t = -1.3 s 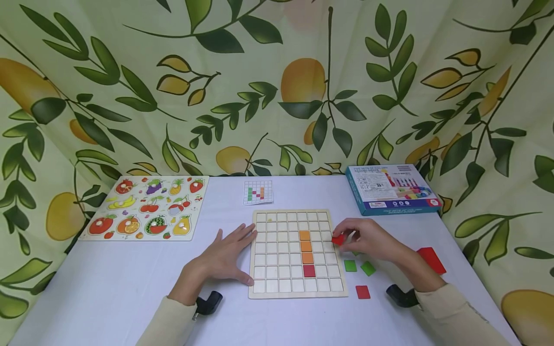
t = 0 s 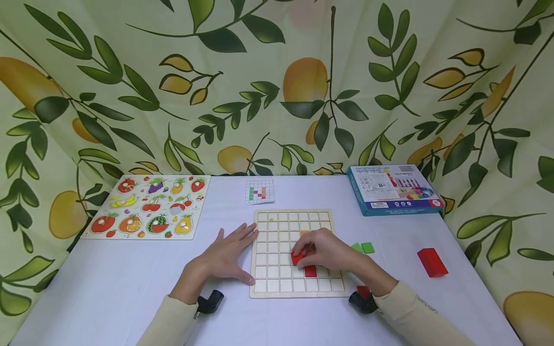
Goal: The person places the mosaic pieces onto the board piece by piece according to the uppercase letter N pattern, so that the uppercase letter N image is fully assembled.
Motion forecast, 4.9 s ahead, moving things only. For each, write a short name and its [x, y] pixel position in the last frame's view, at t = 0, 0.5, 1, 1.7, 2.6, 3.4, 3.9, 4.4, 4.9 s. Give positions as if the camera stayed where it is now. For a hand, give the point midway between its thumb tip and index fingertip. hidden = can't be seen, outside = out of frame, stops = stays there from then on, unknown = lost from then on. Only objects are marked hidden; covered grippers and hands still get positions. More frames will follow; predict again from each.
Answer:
right hand: [297, 266] [297, 268] [297, 267] [297, 268] [343, 247] [369, 291] [365, 296] [364, 299] [366, 294]

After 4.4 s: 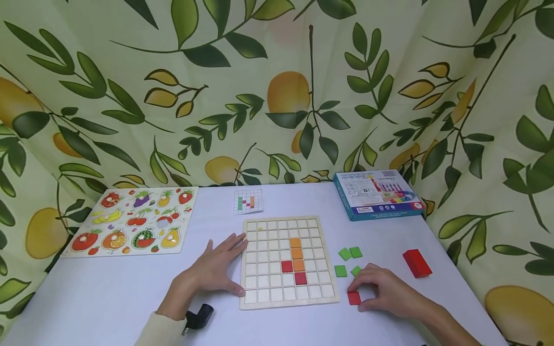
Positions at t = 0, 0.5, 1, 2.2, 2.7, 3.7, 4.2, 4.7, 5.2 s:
red square mosaic tile: [354, 298] [354, 292] [348, 261] [282, 251] [275, 256] stops
right hand: [354, 303] [355, 298] [353, 272] [282, 256] [275, 262] [275, 261] [276, 259] [312, 226] [350, 233]

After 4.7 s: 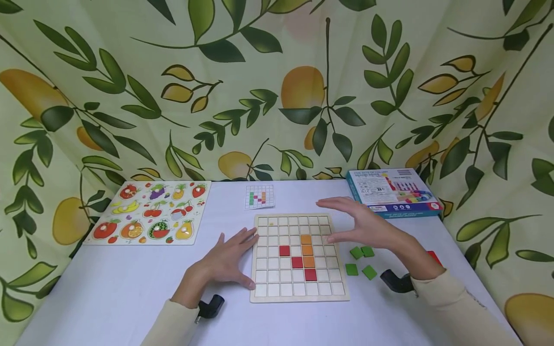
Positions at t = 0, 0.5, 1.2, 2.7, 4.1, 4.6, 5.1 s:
green square mosaic tile: [367, 251] [367, 251] [367, 251] [368, 251] [316, 215] [289, 231] [277, 230]
right hand: [324, 224] [362, 232] [366, 248] [368, 254] [318, 220] [290, 236] [278, 234]

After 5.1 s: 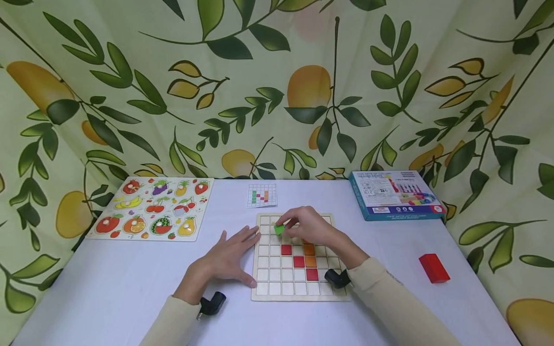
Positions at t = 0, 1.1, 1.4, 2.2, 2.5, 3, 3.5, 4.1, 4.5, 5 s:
green square mosaic tile: [280, 229] [274, 239] stops
right hand: [281, 233] [276, 244] [276, 244] [301, 229] [322, 236] [351, 244] [357, 259] [354, 264] stops

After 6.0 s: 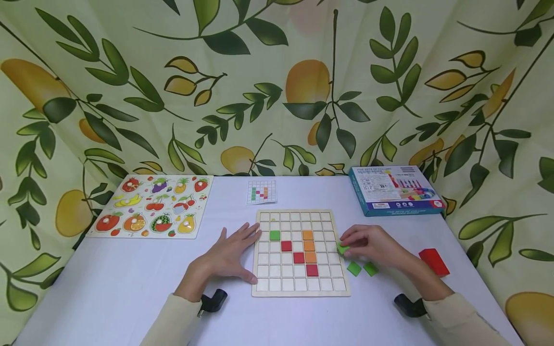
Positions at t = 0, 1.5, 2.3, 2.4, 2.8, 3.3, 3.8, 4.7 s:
green square mosaic tile: [343, 249] [274, 246] stops
right hand: [344, 253] [276, 251] [276, 253] [275, 253] [277, 254] [281, 242] [309, 233] [368, 261]

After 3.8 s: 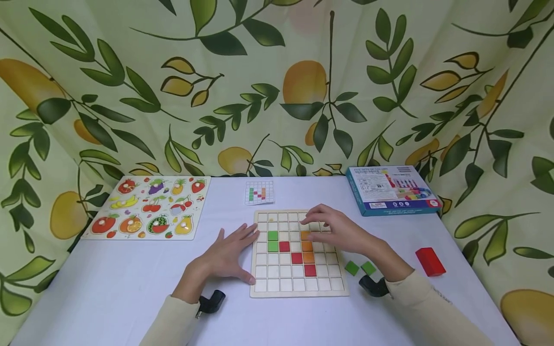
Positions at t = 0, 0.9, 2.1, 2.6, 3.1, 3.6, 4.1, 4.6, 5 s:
green square mosaic tile: [368, 268] [368, 268] [370, 271] [369, 259] [353, 248] [309, 242] [281, 250] [272, 258] [272, 259]
right hand: [307, 233] [366, 260] [369, 276] [372, 266] [355, 254] [313, 247] [282, 255] [274, 264] [274, 265]

